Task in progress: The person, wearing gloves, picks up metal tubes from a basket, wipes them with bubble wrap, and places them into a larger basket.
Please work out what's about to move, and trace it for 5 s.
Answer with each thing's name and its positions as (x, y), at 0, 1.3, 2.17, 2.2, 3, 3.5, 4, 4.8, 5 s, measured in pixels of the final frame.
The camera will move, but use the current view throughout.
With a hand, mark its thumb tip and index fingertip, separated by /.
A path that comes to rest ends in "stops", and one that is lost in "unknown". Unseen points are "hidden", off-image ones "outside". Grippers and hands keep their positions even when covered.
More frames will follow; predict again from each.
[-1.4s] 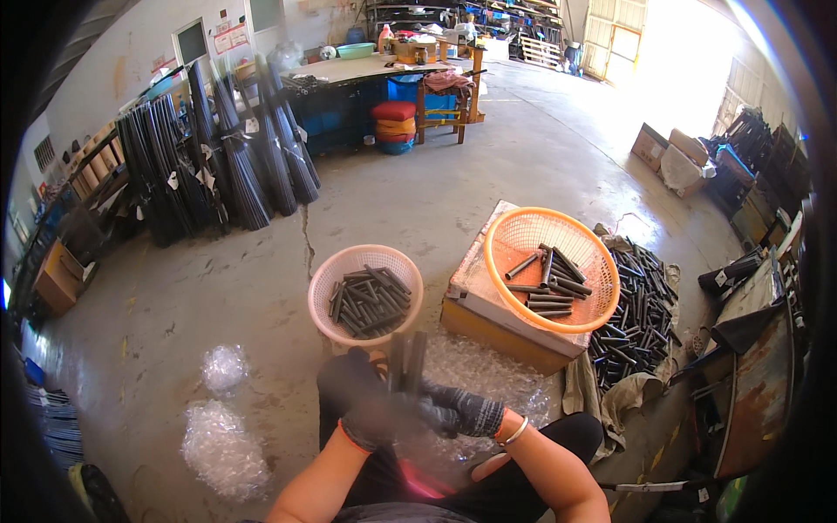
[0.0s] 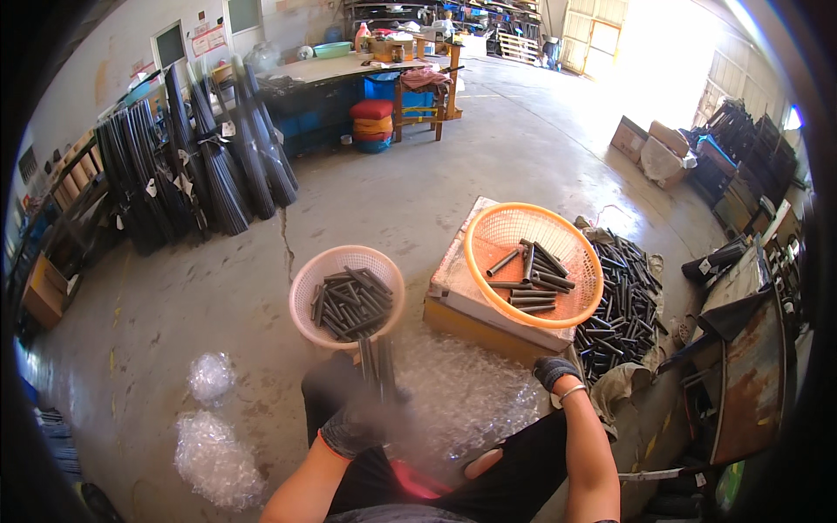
bunch of dark metal tubes: (379, 375) (385, 375) (381, 380) (372, 381) (402, 377) (390, 378) (376, 379) (394, 381) (369, 387)
left hand: (383, 412)/(404, 392) (395, 418)/(406, 398) (399, 425)/(411, 405) (392, 426)/(406, 405) (412, 429)/(422, 409) (403, 428)/(411, 410) (399, 430)/(412, 410) (410, 433)/(420, 415) (400, 438)/(409, 421)
right hand: (525, 368)/(528, 361) (413, 424)/(398, 401) (399, 425)/(385, 404) (404, 422)/(392, 404) (420, 408)/(403, 395) (532, 364)/(536, 356) (429, 399)/(423, 400) (420, 432)/(407, 409) (453, 390)/(450, 387)

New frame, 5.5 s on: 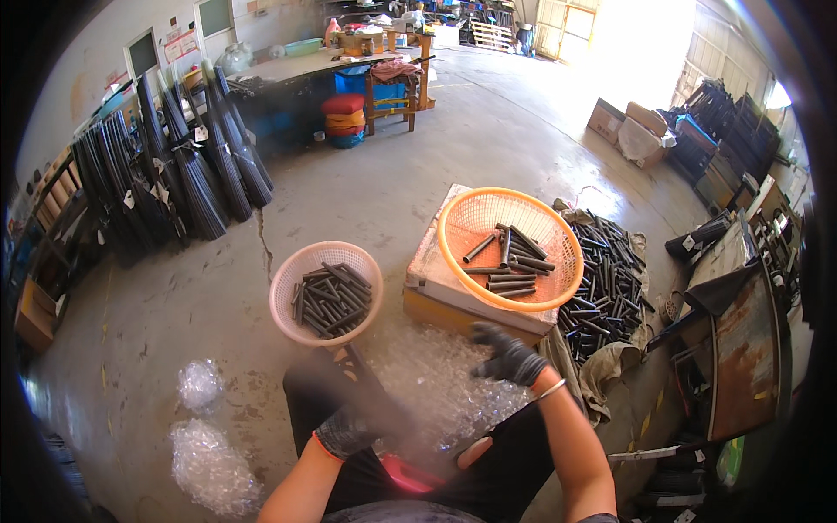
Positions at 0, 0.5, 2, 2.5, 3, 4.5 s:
bunch of dark metal tubes: (362, 382) (356, 393) (345, 365) (291, 341) (346, 341) (232, 320)
clear plastic film strip: hidden hidden (424, 365) (442, 362) (403, 372) (431, 369)
left hand: (393, 428)/(404, 414) (394, 433)/(406, 418) (383, 366)/(382, 354) (326, 337)/(327, 326) (394, 355)/(384, 340) (295, 322)/(284, 310)
right hand: (476, 375)/(474, 334) (469, 363)/(470, 357) (455, 372)/(451, 366) (516, 366)/(521, 350) (412, 386)/(405, 378) (460, 386)/(462, 382)

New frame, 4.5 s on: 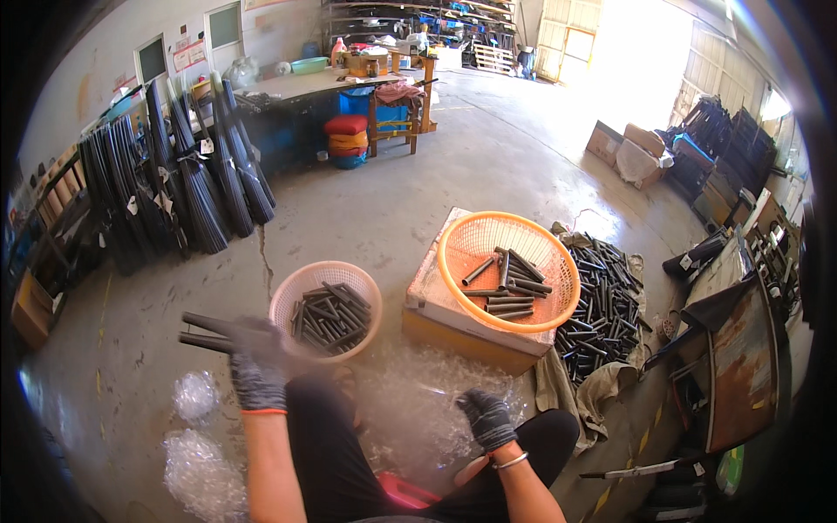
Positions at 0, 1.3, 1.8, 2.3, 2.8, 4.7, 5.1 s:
bunch of dark metal tubes: (230, 336) (259, 343) (305, 328) (366, 321) (340, 326) hidden hidden
left hand: (292, 340)/(282, 328) (269, 332)/(276, 323) (335, 339)/(334, 330) (382, 329)/(389, 320) (356, 325)/(364, 317) (286, 299)/(286, 298) (291, 300)/(296, 300)
right hand: (453, 405)/(455, 401) (478, 407)/(478, 407) (439, 386)/(447, 343) (405, 374)/(392, 356) (439, 391)/(435, 372) (448, 409)/(441, 387) (464, 382)/(455, 354)

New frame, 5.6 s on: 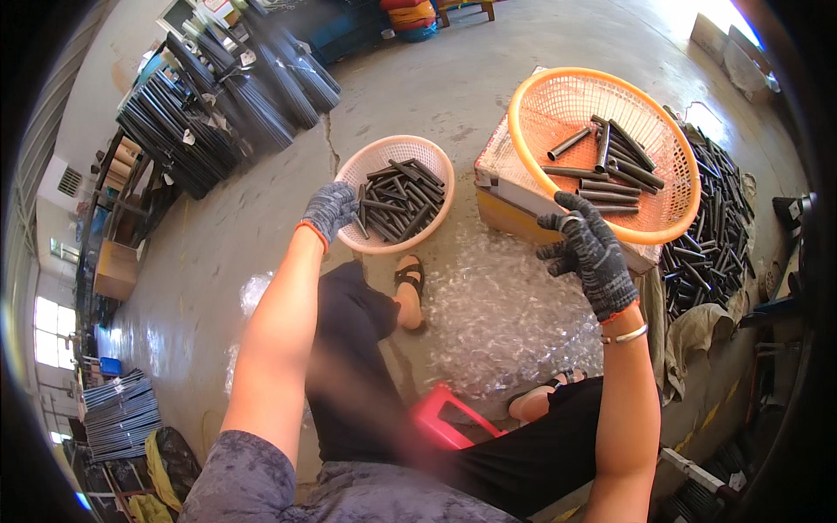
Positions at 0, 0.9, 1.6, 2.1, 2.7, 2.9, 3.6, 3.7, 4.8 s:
bunch of dark metal tubes: (608, 192) (608, 192) (609, 200) (609, 150) (515, 258) (500, 278) (474, 287) (472, 277) (452, 273)
left hand: (350, 189)/(352, 186) (408, 206)/(407, 197) (587, 220)/(593, 204) (589, 178)/(593, 164) (503, 304)/(517, 293) (522, 288)/(529, 276) (492, 301)/(509, 293) (487, 291)/(508, 276) (482, 253)/(514, 240)
right hand: (566, 220)/(560, 204) (515, 311)/(524, 284) (532, 293)/(530, 285) (522, 295)/(532, 273) (526, 242)/(510, 225) (513, 241)/(499, 230) (628, 204)/(617, 223) (581, 230)/(572, 221) (537, 276)/(540, 269)

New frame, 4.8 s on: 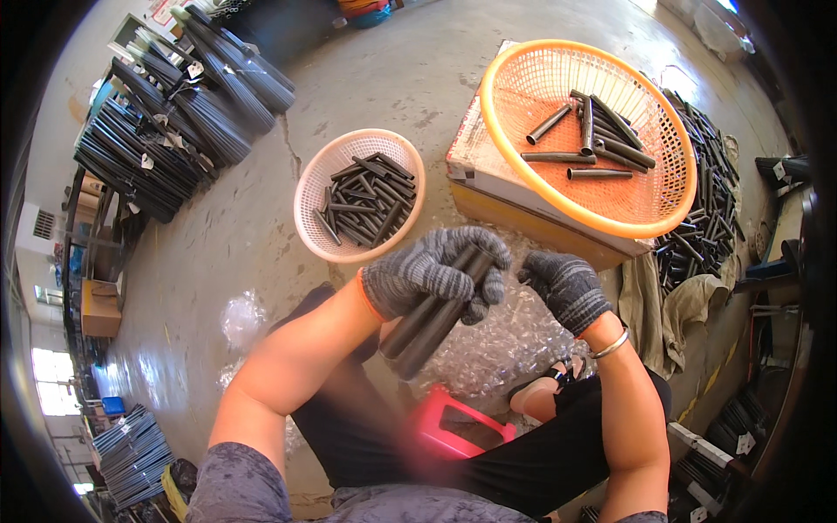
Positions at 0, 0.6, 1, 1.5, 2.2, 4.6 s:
bunch of dark metal tubes: (438, 310) (432, 308) (442, 316) (448, 320) hidden (429, 194)
left hand: (471, 287)/(505, 256) (490, 272)/(498, 264) (496, 311)/(514, 292) (466, 346)/(480, 336) (430, 302)/(444, 296) (445, 151)/(462, 159)
right hand: (529, 279)/(532, 270) (522, 306)/(523, 230) (532, 279)/(533, 280) (490, 334)/(486, 268) (529, 296)/(539, 238) (523, 347)/(527, 338)

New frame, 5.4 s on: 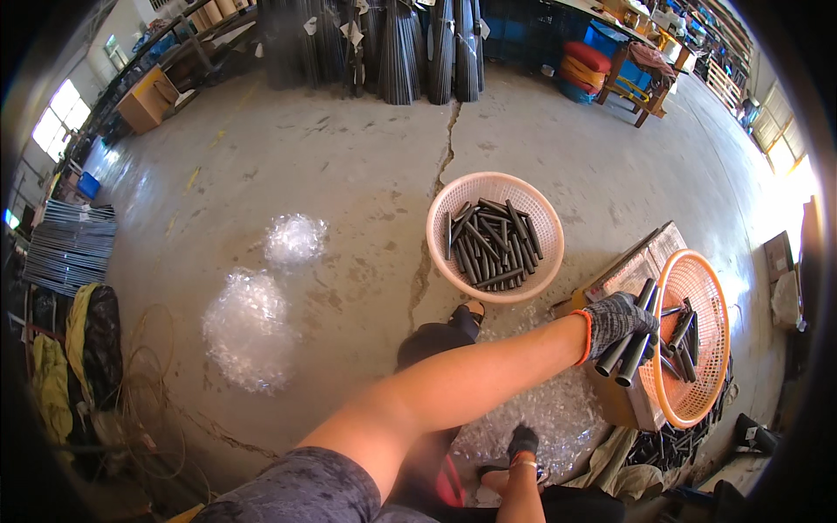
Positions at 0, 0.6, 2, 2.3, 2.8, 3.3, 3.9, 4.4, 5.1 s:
bunch of dark metal tubes: (630, 332) (630, 342) (655, 342) (646, 339) (650, 343) (651, 342) (661, 340) (659, 319) (659, 325)
left hand: (657, 324)/(655, 328) (656, 336)/(656, 339) (660, 366)/(670, 361) (667, 349)/(666, 356) (666, 349)/(661, 352) (670, 356)/(667, 357) (675, 359)/(677, 355) (672, 331)/(671, 332) (671, 346)/(670, 346)
right hand: (517, 426)/(521, 422) (583, 361)/(591, 349) (645, 362)/(653, 347) (603, 366)/(615, 357) (665, 381)/(664, 363) (548, 412)/(541, 418) (672, 365)/(668, 347) (564, 412)/(565, 409) (522, 430)/(516, 435)

